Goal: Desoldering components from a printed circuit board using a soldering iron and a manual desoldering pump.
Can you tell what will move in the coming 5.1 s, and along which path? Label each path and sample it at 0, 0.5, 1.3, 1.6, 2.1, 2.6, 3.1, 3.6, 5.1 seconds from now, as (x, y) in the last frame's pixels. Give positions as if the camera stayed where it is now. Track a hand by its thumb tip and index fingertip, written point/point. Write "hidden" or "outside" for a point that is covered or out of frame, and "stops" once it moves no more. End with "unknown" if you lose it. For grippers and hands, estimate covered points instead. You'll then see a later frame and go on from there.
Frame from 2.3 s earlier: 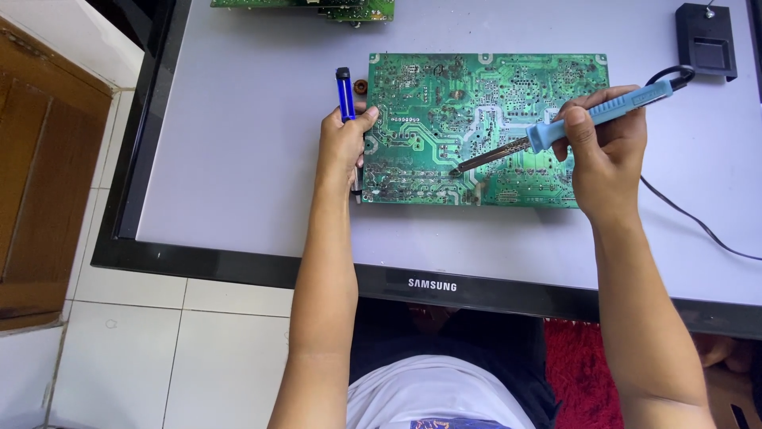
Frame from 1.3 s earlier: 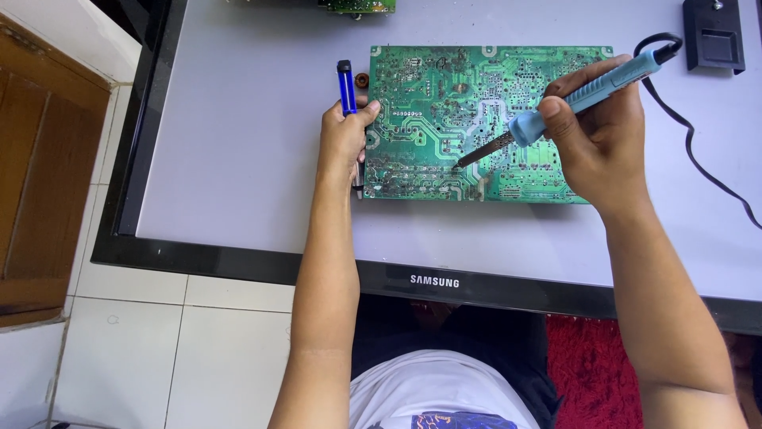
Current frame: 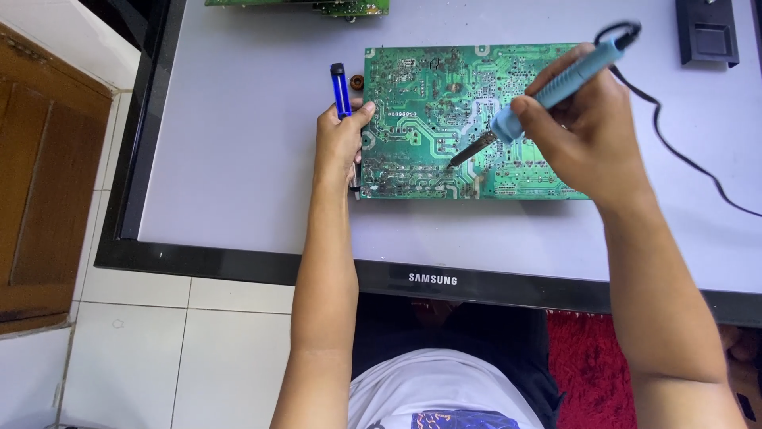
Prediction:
light blue soldering iron: (536, 104) (550, 114) (521, 137) (511, 135) (505, 122) (517, 136) (544, 131) (530, 134) (580, 134)
blue and silver desoldering pump: (346, 126) (348, 126) (349, 126) (347, 127) (344, 127) (292, 118) (364, 124) (401, 138) (416, 132)
left hand: (372, 105)/(367, 107) (375, 106)/(367, 109) (371, 105)/(368, 121) (369, 108)/(364, 126) (367, 108)/(365, 122) (263, 94)/(300, 112) (326, 88)/(369, 130) (388, 115)/(417, 146) (407, 116)/(425, 118)
right hand: (512, 101)/(534, 95) (531, 104)/(547, 99) (499, 145)/(498, 138) (490, 141)/(496, 137) (487, 117)/(501, 116) (499, 138)/(502, 131) (525, 131)/(536, 119) (507, 138)/(506, 132) (578, 121)/(588, 121)

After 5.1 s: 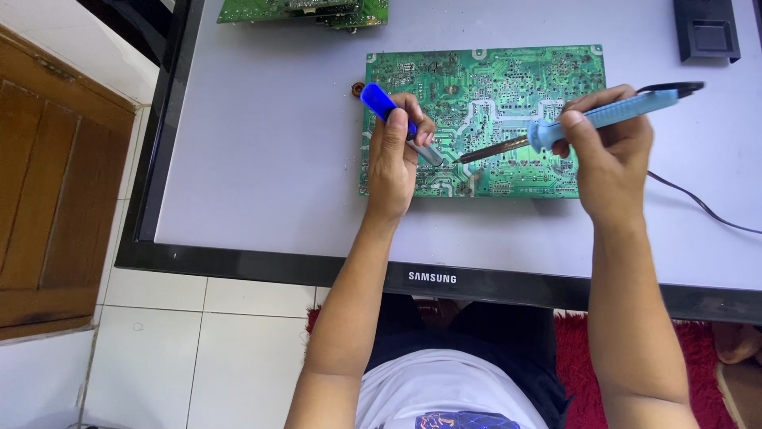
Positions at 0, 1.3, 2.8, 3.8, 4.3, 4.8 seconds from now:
light blue soldering iron: (569, 127) (553, 130) (564, 130) (558, 133) (556, 132) (566, 135)
blue and silver desoldering pump: (407, 129) (332, 120) (339, 129) stops
left hand: (398, 114)/(416, 115) (330, 107)/(344, 106) (311, 113)/(327, 113) stops

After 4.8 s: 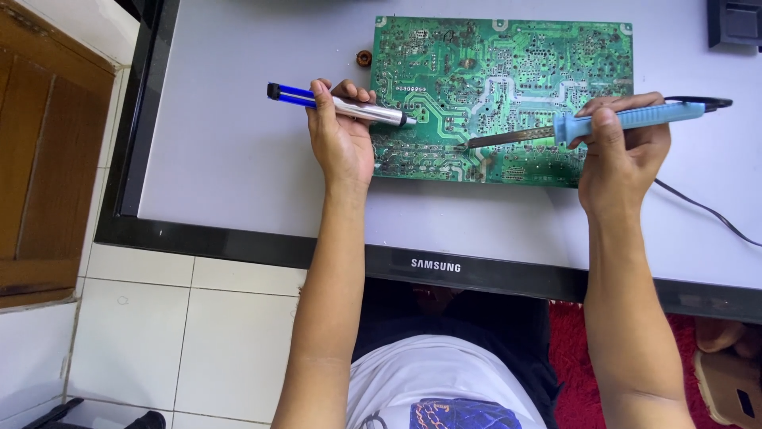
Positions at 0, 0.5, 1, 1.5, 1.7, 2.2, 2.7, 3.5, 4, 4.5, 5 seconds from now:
light blue soldering iron: (591, 124) (579, 118) (559, 107) (545, 85) (532, 86) (531, 83) (534, 81) (533, 85) (531, 85) (526, 89) (493, 116)
blue and silver desoldering pump: (342, 105) (342, 106) (348, 105) (353, 108) (356, 109) stops
left hand: (313, 87)/(330, 87) (310, 88)/(328, 89) (326, 82)/(339, 84) (333, 81)/(344, 88) (331, 78)/(350, 86) (340, 79)/(354, 86) (338, 78)/(353, 87) (345, 79)/(358, 85) (344, 79)/(358, 85) (344, 79)/(358, 85) (351, 77)/(370, 83)
right hand: (601, 109)/(611, 110) (585, 100)/(599, 102) (544, 93)/(560, 90) (525, 76)/(530, 76) (513, 77)/(514, 78) (508, 77)/(515, 79) (514, 74)/(519, 77) (503, 85)/(517, 88) (505, 84)/(515, 87) (497, 89)/(510, 93) (472, 129)/(482, 117)

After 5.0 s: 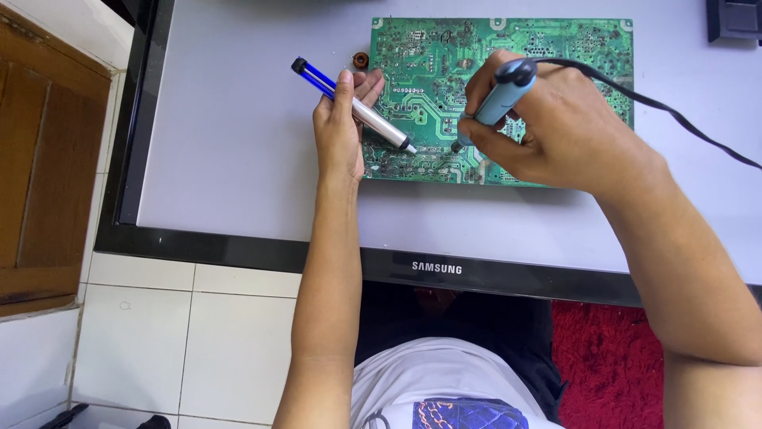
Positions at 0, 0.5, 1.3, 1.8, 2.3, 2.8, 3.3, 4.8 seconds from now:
light blue soldering iron: (488, 112) (483, 132) (574, 90) (545, 139) (584, 96) (584, 110) (583, 111) (606, 116)
blue and silver desoldering pump: (355, 106) (354, 108) (355, 108) (323, 96) (346, 115) (364, 115) (391, 109) (444, 97)
left hand: (345, 75)/(364, 81) (343, 77)/(364, 81) (340, 75)/(362, 77) (311, 79)/(320, 64) (268, 107)/(353, 136) (296, 97)/(373, 129) (373, 86)/(400, 101) (480, 109)/(465, 77)
right hand: (468, 125)/(477, 113) (460, 148)/(471, 124) (560, 74)/(583, 69) (523, 147)/(524, 137) (577, 76)/(593, 78) (578, 92)/(591, 93) (582, 86)/(602, 94) (620, 93)/(625, 99)

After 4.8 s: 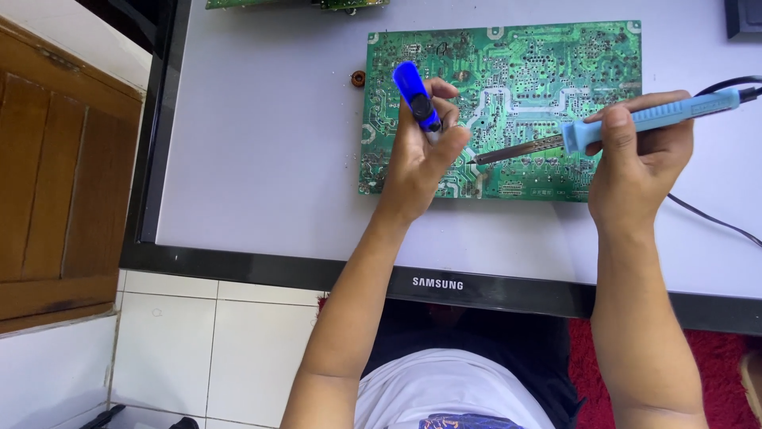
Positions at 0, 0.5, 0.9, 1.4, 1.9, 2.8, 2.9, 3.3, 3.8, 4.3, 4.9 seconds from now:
light blue soldering iron: (605, 129) (588, 126) (575, 128) (582, 129) (578, 133) (581, 132) (579, 133) (581, 133) (578, 128) stops
blue and silver desoldering pump: (430, 117) (367, 120) (293, 144) (288, 145) (305, 134) (302, 132) (300, 132) (290, 140) (297, 136) (305, 134) (298, 137)
left hand: (464, 129)/(452, 95) (378, 107)/(383, 94) (228, 149)/(302, 155) (240, 141)/(300, 153) (286, 121)/(315, 133) (290, 120)/(318, 127) (285, 123)/(313, 126) (265, 129)/(297, 133) (277, 127)/(308, 130) (284, 126)/(316, 129) (275, 130)/(309, 131)
right hand: (616, 105)/(625, 110) (595, 104)/(601, 109) (578, 108)/(586, 111) (584, 110)/(598, 111) (581, 115)/(596, 114) (586, 112)/(599, 113) (583, 113)/(596, 114) (586, 113)/(599, 113) (586, 107)/(598, 110) (578, 97)/(594, 110) (566, 119)/(586, 106)

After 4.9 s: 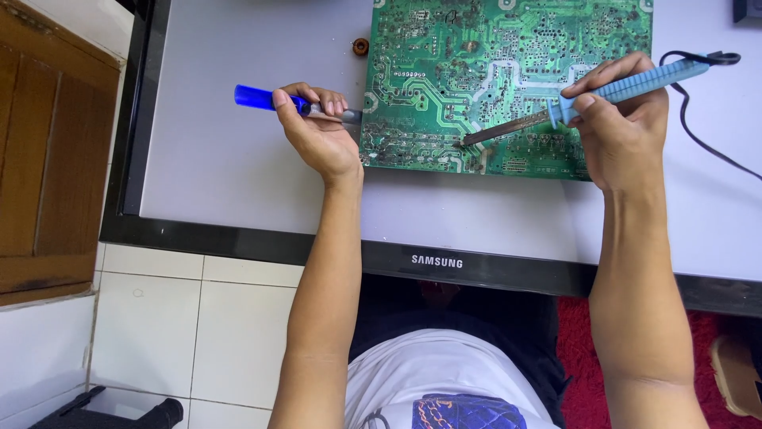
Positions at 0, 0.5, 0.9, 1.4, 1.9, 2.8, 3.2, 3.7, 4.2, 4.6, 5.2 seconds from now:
light blue soldering iron: (588, 102) (614, 119) (596, 149) (589, 172) (597, 172) (597, 128) (581, 79) (549, 70) (541, 71) (525, 91) (534, 76)
blue and silver desoldering pump: (300, 106) (312, 110) (312, 94) (317, 90) (316, 92) (285, 113) (343, 125) (347, 125) (347, 124) stops
left hand: (276, 97)/(312, 101) (271, 105)/(324, 103) (303, 81)/(328, 88) (313, 77)/(331, 83) (310, 79)/(328, 86) (246, 79)/(266, 86) (346, 79)/(373, 83) (353, 79)/(388, 73) stops
right hand: (579, 97)/(601, 84) (618, 111)/(627, 105) (601, 135)/(614, 138) (586, 159)/(599, 164) (598, 154)/(610, 163) (591, 113)/(610, 113) (578, 53)/(590, 58) (536, 42)/(555, 50) (531, 37)/(549, 46) (505, 76)/(520, 76) (516, 50)/(536, 54)

